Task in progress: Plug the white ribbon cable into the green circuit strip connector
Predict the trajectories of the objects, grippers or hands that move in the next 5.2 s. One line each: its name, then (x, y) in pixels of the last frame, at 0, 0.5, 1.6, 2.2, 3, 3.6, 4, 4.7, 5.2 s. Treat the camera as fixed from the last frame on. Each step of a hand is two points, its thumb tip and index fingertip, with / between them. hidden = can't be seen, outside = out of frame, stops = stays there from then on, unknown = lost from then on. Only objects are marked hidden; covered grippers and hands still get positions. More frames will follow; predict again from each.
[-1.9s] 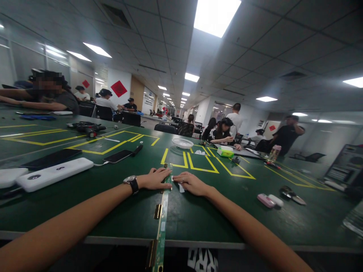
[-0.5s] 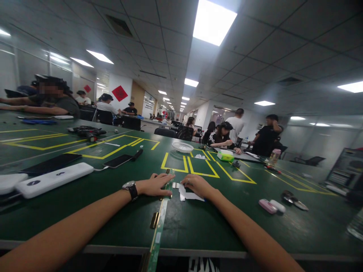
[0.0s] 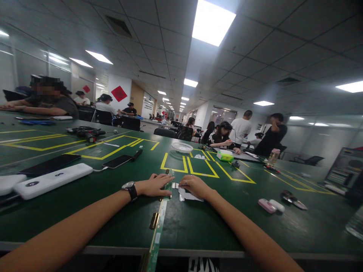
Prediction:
long green circuit strip: (161, 216) (161, 217) (161, 217) (163, 211) (194, 174) (190, 176) (173, 210) stops
white ribbon cable: (188, 195) (187, 195) (189, 196) (185, 198) (222, 192) (221, 190) (221, 190) (187, 190) (185, 192)
left hand: (171, 194)/(176, 178) (171, 193)/(176, 178) (172, 193)/(175, 178) (171, 181)/(173, 167) (173, 181)/(176, 171) (172, 179)/(175, 170) (172, 189)/(177, 179) stops
right hand: (181, 187)/(179, 188) (183, 186)/(180, 188) (182, 186)/(180, 188) (183, 188)/(169, 187) (207, 175)/(209, 174) (203, 176)/(203, 174) (177, 192)/(171, 187) (188, 182)/(183, 183) (184, 186)/(177, 185)

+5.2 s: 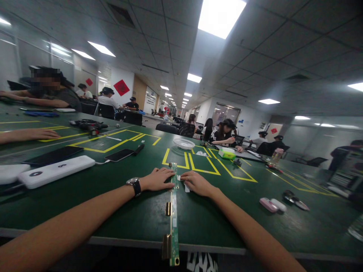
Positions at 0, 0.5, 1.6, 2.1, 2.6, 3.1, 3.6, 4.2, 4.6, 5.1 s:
long green circuit strip: (174, 206) (174, 205) (169, 206) (170, 196) (196, 171) (197, 171) (177, 186) (168, 207) stops
white ribbon cable: (187, 188) (188, 188) (188, 190) (194, 188) (213, 181) (217, 186) (218, 178) (212, 181) (187, 185) (184, 190)
left hand: (175, 185)/(178, 175) (175, 185)/(178, 175) (174, 186)/(179, 176) (174, 176)/(176, 161) (175, 177)/(178, 166) (175, 178)/(178, 168) (174, 175)/(177, 166) (174, 185)/(178, 175) stops
right hand: (186, 182)/(179, 181) (185, 181)/(178, 180) (186, 182)/(177, 182) (191, 179)/(183, 177) (213, 173)/(213, 175) (209, 171)/(211, 169) (193, 177)/(190, 174) (202, 173)/(203, 170) (188, 180)/(184, 179) (184, 184)/(178, 182)

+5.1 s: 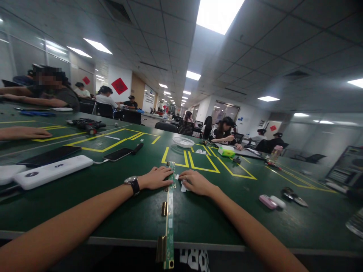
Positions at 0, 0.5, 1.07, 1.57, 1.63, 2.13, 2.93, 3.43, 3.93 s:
long green circuit strip: (170, 206) (167, 206) (164, 206) (170, 192) (174, 184) (191, 170) (163, 192) (164, 193) (162, 204)
white ribbon cable: (184, 188) (185, 188) (185, 190) (199, 190) (204, 186) (215, 184) (216, 183) (216, 188) (183, 186)
left hand: (174, 181)/(175, 173) (174, 182)/(177, 173) (173, 182)/(178, 170) (172, 174)/(174, 162) (172, 174)/(174, 162) (171, 175)/(176, 166) (169, 179)/(173, 171) (170, 180)/(173, 172) (173, 181)/(175, 172)
right hand: (184, 182)/(177, 181) (185, 182)/(176, 181) (185, 183)/(177, 183) (191, 178)/(183, 176) (196, 176)/(190, 173) (205, 171)/(206, 169) (174, 188)/(170, 182) (198, 175)/(198, 170) (183, 180)/(177, 176)

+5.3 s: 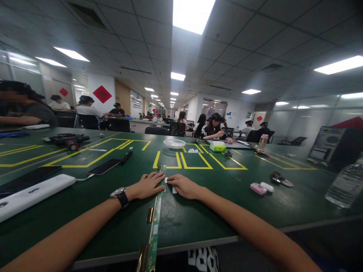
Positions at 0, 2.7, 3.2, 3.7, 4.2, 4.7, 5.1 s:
long green circuit strip: (157, 212) (186, 168) (189, 168) (177, 175) (159, 210) (162, 210) (162, 210)
white ribbon cable: (174, 190) (211, 178) (212, 178) (213, 179) (214, 180) (197, 180) (180, 190)
right hand: (175, 186)/(165, 184) (210, 170)/(210, 169) (206, 167)/(208, 168) (193, 171)/(193, 172) (179, 182)/(175, 179) (192, 174)/(193, 172) (176, 182)/(173, 182)

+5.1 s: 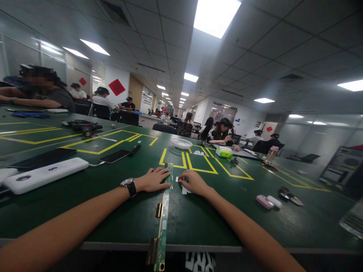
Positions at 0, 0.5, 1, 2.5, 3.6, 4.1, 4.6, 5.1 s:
long green circuit strip: (165, 207) (165, 208) (161, 208) (192, 171) (206, 170) stops
white ribbon cable: (185, 190) (179, 190) (181, 190) (212, 180) (220, 180) stops
left hand: (171, 184)/(173, 174) (172, 185)/(173, 174) (170, 185)/(174, 175) (171, 174)/(172, 166) (172, 182)/(175, 174) (175, 188)/(181, 181) (177, 199)/(183, 202) (179, 201)/(188, 192)
right hand: (181, 181)/(178, 181) (177, 180)/(175, 180) (176, 181)/(174, 181) (208, 170)/(206, 173) (210, 171)/(210, 172) (200, 167)/(198, 164) (166, 194)/(159, 183) (177, 182)/(171, 175)

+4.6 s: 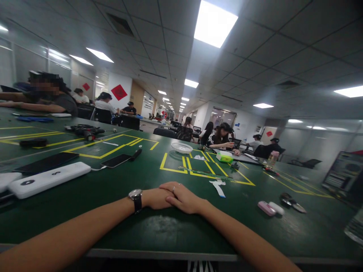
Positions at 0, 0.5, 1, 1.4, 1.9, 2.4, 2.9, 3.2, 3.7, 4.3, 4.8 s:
long green circuit strip: (209, 175) (209, 175) (207, 176) (207, 176) (156, 198) (155, 203) (158, 205) (161, 208) (161, 209) stops
white ribbon cable: (218, 187) (218, 187) (218, 187) (218, 187) (218, 187) (218, 187) (195, 186) (181, 191) (179, 193) stops
left hand: (178, 205)/(184, 208) (181, 206)/(189, 198) (180, 206)/(190, 199) (181, 201)/(188, 195) (175, 181)/(179, 178) (167, 181)/(172, 177) (168, 184)/(171, 178) (170, 186)/(171, 178) stops
right hand: (167, 200)/(160, 188) (179, 187)/(173, 180) (199, 177)/(201, 177) (199, 177)/(200, 175) (173, 196)/(166, 189) (194, 177)/(192, 177) (192, 182)/(190, 180) (179, 188)/(173, 184) (177, 189)/(171, 185) stops

